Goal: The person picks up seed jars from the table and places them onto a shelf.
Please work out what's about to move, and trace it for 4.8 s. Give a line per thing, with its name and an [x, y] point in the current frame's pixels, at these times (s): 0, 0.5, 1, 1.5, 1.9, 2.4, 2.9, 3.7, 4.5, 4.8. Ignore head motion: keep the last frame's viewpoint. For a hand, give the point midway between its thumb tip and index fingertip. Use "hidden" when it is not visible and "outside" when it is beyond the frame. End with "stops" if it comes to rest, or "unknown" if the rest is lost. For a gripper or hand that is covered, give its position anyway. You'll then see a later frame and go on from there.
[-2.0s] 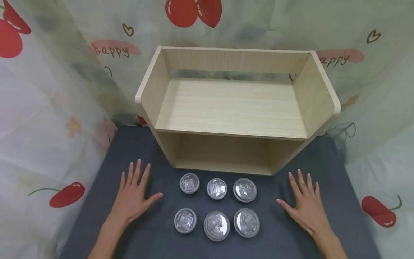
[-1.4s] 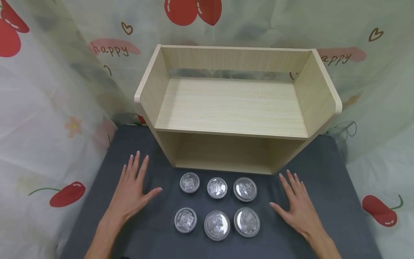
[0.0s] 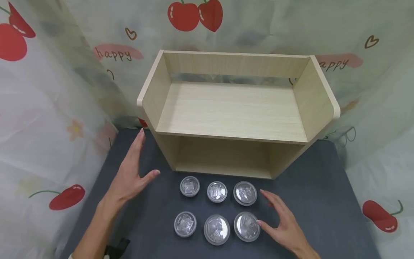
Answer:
large clear seed jar with lid: [246, 227] [246, 227] [246, 227] [246, 227] [246, 227] [247, 225] [247, 224] [247, 215] [234, 196] [231, 190]
left hand: [154, 152] [152, 139] [149, 125] [145, 109] [149, 102] [149, 92] [149, 88] stops
right hand: [258, 204] [251, 209] [247, 214] [244, 217] [242, 219] [243, 222] [243, 219] [243, 211] [233, 193] [230, 187]

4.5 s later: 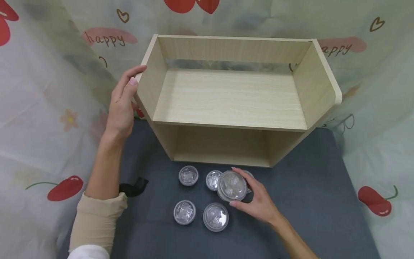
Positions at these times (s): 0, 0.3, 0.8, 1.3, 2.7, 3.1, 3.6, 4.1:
large clear seed jar with lid: [232, 186] [229, 181] [225, 168] [219, 160] [192, 121] [188, 107] [183, 96] [180, 93]
right hand: [231, 184] [228, 178] [226, 166] [219, 158] [192, 120] [187, 106] [183, 96] [179, 91]

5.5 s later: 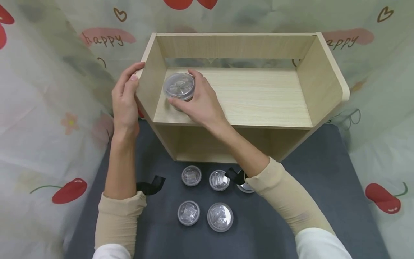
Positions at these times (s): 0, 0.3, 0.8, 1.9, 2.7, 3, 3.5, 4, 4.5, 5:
right hand: [181, 86] [182, 87] [197, 91] [230, 114] [241, 142] [244, 149] [249, 155] [250, 161] [249, 170] [247, 174]

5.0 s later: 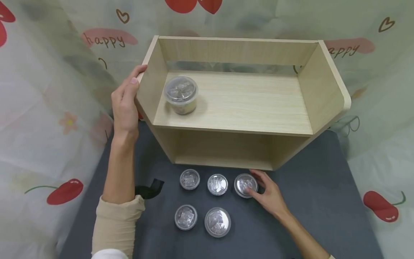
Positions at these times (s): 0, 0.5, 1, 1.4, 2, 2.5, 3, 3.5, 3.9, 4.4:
large clear seed jar with lid: [246, 186] [246, 186] [245, 185] [245, 185] [247, 184] [247, 182] [255, 174] [256, 169] [256, 163] [256, 153]
right hand: [246, 178] [244, 182] [245, 183] [245, 182] [247, 182] [248, 179] [256, 172] [258, 167] [257, 161] [259, 150]

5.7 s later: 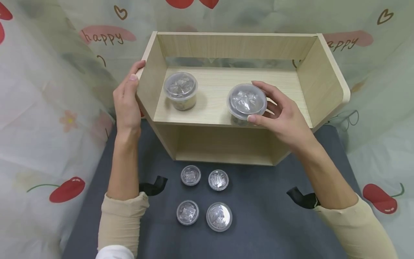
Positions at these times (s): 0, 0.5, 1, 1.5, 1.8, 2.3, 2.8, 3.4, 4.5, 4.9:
large clear seed jar with lid: [246, 104] [240, 91] [236, 89] stops
right hand: [248, 101] [244, 88] [240, 87] [240, 86] [240, 86] [249, 87] [260, 101] [258, 130] [240, 170] [236, 181]

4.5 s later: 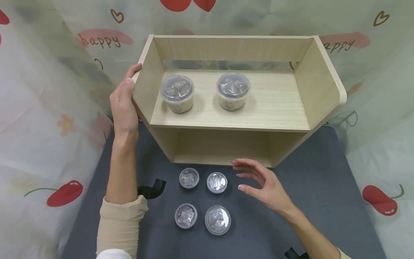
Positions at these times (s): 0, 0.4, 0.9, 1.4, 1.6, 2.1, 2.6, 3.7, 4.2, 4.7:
large clear seed jar with lid: [217, 220] [217, 220] [217, 220] [217, 220] [217, 220] [217, 220] [218, 219] [219, 221] [222, 217] [231, 208]
right hand: [238, 172] [234, 183] [228, 194] [223, 204] [221, 207] [217, 211] [215, 216] [216, 217] [220, 214] [229, 205]

